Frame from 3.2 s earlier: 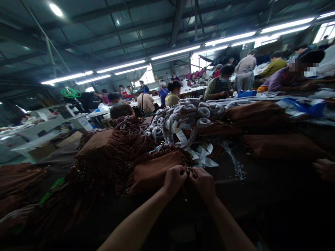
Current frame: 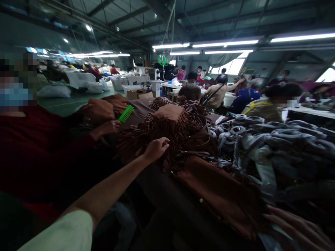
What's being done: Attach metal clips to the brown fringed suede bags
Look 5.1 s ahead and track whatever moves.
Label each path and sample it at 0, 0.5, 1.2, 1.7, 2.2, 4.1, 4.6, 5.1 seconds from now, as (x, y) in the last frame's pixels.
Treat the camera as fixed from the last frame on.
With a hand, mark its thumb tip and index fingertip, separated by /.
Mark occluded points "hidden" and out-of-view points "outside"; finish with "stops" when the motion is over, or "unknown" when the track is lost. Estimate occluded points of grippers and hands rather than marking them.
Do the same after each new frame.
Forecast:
brown fringed suede bag: hidden (216, 191) (215, 194) (212, 190) (213, 184) (215, 182) (209, 185) (210, 189)
left hand: (171, 148)/(172, 145) (199, 205)/(204, 195) (212, 218)/(211, 214) (166, 175)/(167, 176) (221, 230)/(225, 224) unknown

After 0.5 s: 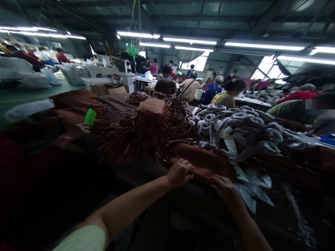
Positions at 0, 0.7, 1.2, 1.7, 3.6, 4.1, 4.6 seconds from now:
left hand: (191, 178)/(193, 169) (201, 183)/(200, 181) (160, 164)/(161, 164) (209, 188)/(210, 184) unknown
right hand: (212, 183)/(210, 177) (214, 185)/(210, 182) (217, 182)/(213, 179) (219, 174)/(214, 169) (224, 172)/(218, 169) (224, 168)/(219, 166) (219, 171)/(215, 169)

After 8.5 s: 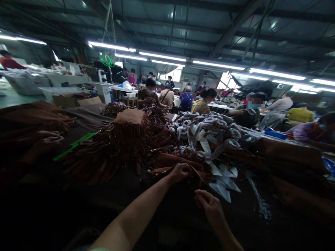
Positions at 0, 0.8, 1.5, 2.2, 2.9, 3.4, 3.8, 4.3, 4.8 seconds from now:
brown fringed suede bag: (179, 169) (177, 168) (183, 167) (187, 172) (180, 172) (182, 171) (184, 172) (182, 173) (181, 173)
white-wrapped coiled strap: hidden (225, 168) (225, 168) (234, 161) (182, 154) (187, 156) stops
thin plastic tag fastener: (196, 190) (191, 173) (193, 169) (192, 167) (191, 166) (192, 166) stops
left hand: (192, 175)/(193, 173) (190, 170)/(191, 173) (192, 167)/(192, 169) (222, 165)/(226, 163) (171, 160)/(173, 156) (188, 157)/(189, 157) (190, 166)/(192, 166) (190, 166)/(192, 166) (191, 168)/(190, 168)
right hand: (197, 195)/(194, 191) (191, 174)/(188, 173) (194, 169)/(191, 172) (195, 171)/(192, 172) (194, 170)/(190, 171) (194, 170)/(190, 170) (194, 169)/(190, 170) stops

